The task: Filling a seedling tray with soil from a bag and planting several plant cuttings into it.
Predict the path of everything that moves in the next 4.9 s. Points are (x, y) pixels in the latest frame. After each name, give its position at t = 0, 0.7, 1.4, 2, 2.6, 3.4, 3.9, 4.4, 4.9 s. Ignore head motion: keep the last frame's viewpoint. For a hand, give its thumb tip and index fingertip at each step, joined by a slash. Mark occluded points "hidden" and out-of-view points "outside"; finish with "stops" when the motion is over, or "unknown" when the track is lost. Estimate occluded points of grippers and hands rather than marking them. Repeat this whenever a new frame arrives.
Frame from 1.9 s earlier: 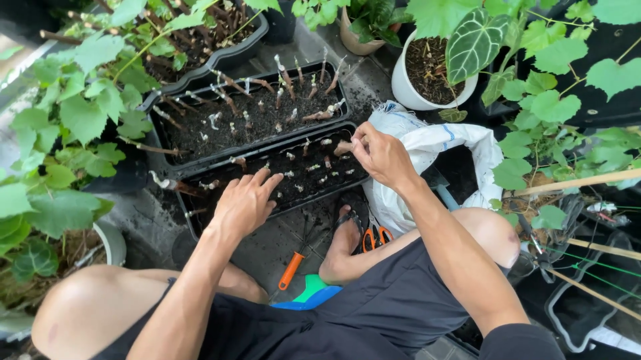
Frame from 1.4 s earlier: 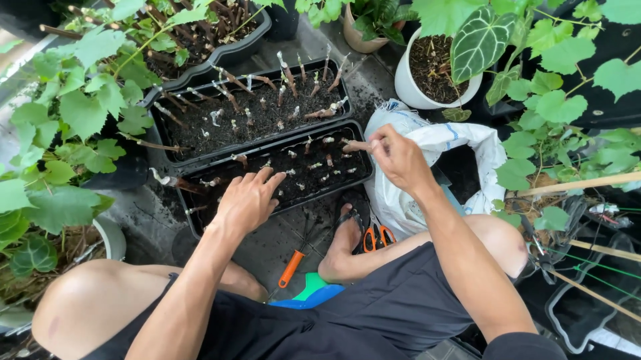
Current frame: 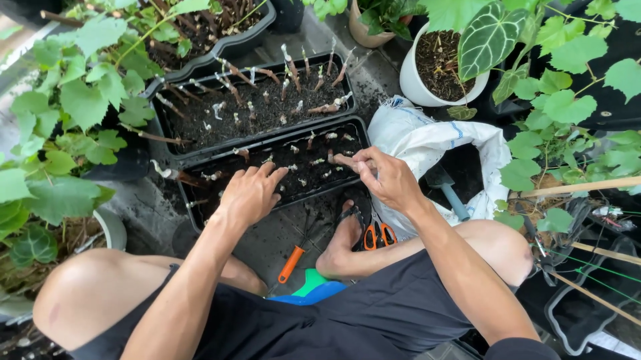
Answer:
brown wooden stick: (348, 161) (378, 157) (376, 153) (373, 163) (393, 156) (385, 167) (381, 173) (410, 147) (417, 176)
left hand: (277, 198)/(282, 170) (276, 199)/(281, 171) (261, 147)/(249, 152) (114, 180)/(119, 166) (132, 324)/(134, 305) (141, 326)/(151, 308) (47, 354)/(56, 345) (184, 240)/(182, 232) (203, 220)/(197, 215)
right hand: (358, 162)/(358, 161) (396, 148)/(398, 150) (394, 148)/(395, 149) (384, 170)/(388, 163) (408, 163)/(414, 156) unknown

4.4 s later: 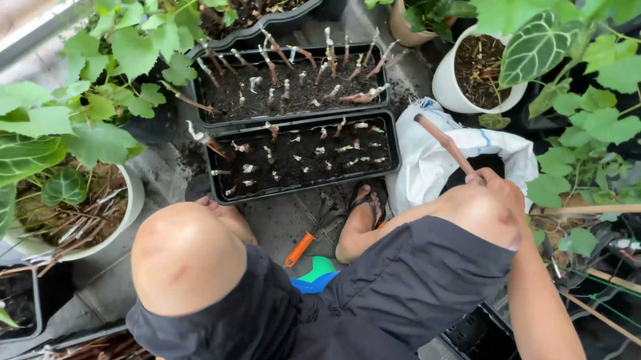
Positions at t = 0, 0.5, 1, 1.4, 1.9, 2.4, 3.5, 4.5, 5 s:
brown wooden stick: (447, 144) (448, 174) stops
black tray planted with short cuttings: (301, 155) (302, 155) (298, 158) (310, 160) (285, 181) (216, 218) (116, 263) (134, 306) (134, 306)
black tray of loose cuttings: (90, 348) (90, 348) (90, 348) (90, 348) (90, 348) (90, 348) outside outside outside
left hand: (206, 208)/(204, 200) (230, 189)/(225, 183) (220, 195)/(212, 192) (223, 202)/(215, 200) (200, 236)/(191, 229) (154, 291)/(146, 289) outside unknown
right hand: (472, 178)/(472, 184) (444, 221)/(446, 216) (459, 144)/(457, 132) (393, 123)/(411, 132) (371, 142)/(377, 133) (304, 156)/(308, 143) (234, 194)/(239, 189) (218, 194)/(206, 183) (368, 132)/(358, 99)

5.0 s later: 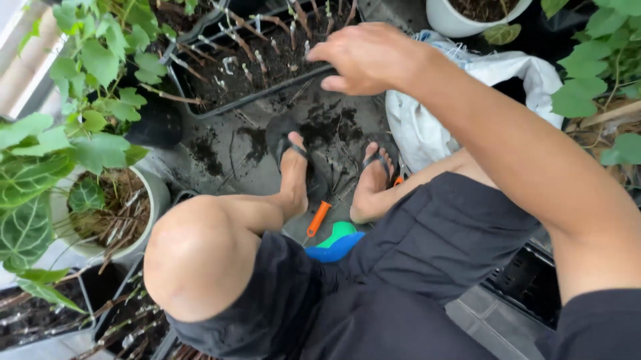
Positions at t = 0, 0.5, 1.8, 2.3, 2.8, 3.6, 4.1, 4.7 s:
black tray with slotted bottom: (523, 282) (523, 282) (523, 282) (523, 282) (486, 226) (229, 35) (300, 113) (297, 123)
right hand: (325, 84)/(310, 52) (452, 86)/(446, 59) (462, 188)/(481, 204) (463, 278)/(482, 218) (545, 257)/(527, 227) (278, 116)/outside (308, 162)/(264, 108) (319, 158)/(299, 132)

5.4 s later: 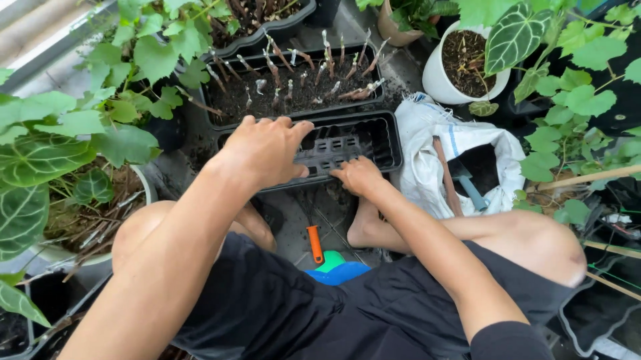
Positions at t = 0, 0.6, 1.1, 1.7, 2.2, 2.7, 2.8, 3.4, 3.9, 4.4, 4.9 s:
gray-blue hand trowel: (466, 183) (466, 183) (466, 183) (466, 183) (481, 175) (531, 193) (525, 198) (498, 192) (502, 189) (487, 187) (486, 169)
white woven soil bag: (461, 160) (461, 160) (461, 160) (461, 160) (461, 160) (494, 159) (499, 158) (511, 159) (464, 164) (465, 167) (466, 161)
left hand: (306, 173)/(307, 124) (309, 172)/(314, 128) (313, 171)/(320, 133) (442, 182)/(452, 150) (437, 161)/(432, 142) (439, 141)/(444, 135) (445, 141)/(451, 136) (476, 160)/(492, 143) (430, 189)/(452, 184) (433, 178)/(436, 192) (433, 178)/(437, 188)
right hand: (344, 186)/(333, 173) (351, 177)/(348, 158) (499, 145)/(502, 149) (463, 188)/(471, 185) (475, 200)/(480, 203) (533, 208)/(535, 201) (528, 218)/(528, 214) (499, 201)/(493, 203) (509, 199)/(498, 207) (490, 199)/(481, 204) (494, 179)/(489, 181)

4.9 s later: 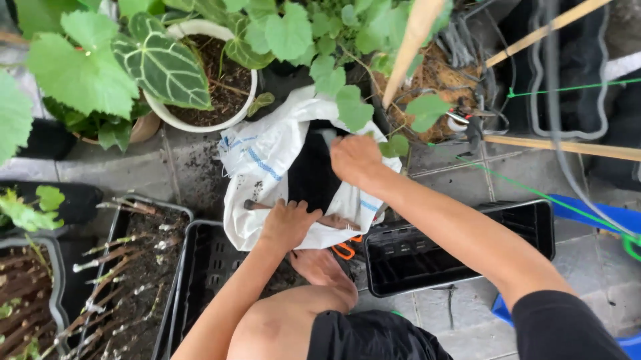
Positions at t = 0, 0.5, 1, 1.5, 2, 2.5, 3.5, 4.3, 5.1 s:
gray-blue hand trowel: (332, 140) (326, 140) (318, 162) (305, 172) (308, 170) (329, 156) (214, 256) (318, 148) (305, 169)
white woven soil bag: (306, 170) (302, 171) (298, 170) (304, 170) (304, 172) (309, 168) (292, 179) (292, 179) (300, 168)
left hand: (302, 221)/(318, 216) (287, 224)/(306, 214) (286, 220)/(306, 214) (287, 219)/(299, 213) (284, 227)/(294, 218) (288, 215)/(293, 198) outside/(121, 359) (228, 291)/(225, 273) (236, 169)/(226, 150)
right hand: (342, 153)/(344, 152) (337, 150)/(338, 146) (326, 169)/(337, 169) (307, 180)/(318, 181) (307, 177)/(318, 177) (341, 155)/(346, 149) (215, 249)/(229, 248) (322, 161)/(332, 153) (311, 174)/(317, 167)

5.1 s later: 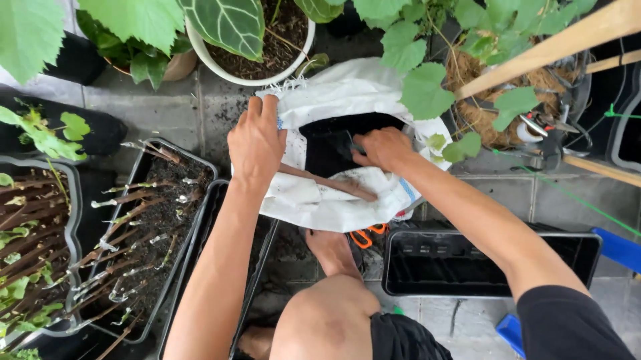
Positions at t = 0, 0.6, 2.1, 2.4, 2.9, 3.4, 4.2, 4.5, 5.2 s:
gray-blue hand trowel: (346, 145) (329, 148) (235, 228) (221, 259) (219, 243) (231, 249) (206, 276) (202, 310) (235, 226)
white woven soil bag: (346, 145) (347, 147) (315, 164) stops
left hand: (277, 132)/(272, 108) (294, 133)/(289, 106) (149, 344)/(126, 330) (141, 350)/(118, 339) outside/(98, 349) (137, 357)/(113, 341) (138, 349)/(117, 331) (137, 348)/(113, 330) outside/(103, 337)
right hand: (353, 154)/(360, 146) (333, 158)/(336, 154) (239, 216)/(254, 207) (230, 259)/(241, 252) (230, 244)/(240, 233) (245, 242)/(250, 238) (229, 281)/(221, 268) (224, 318)/(215, 302) (258, 233)/(256, 220)

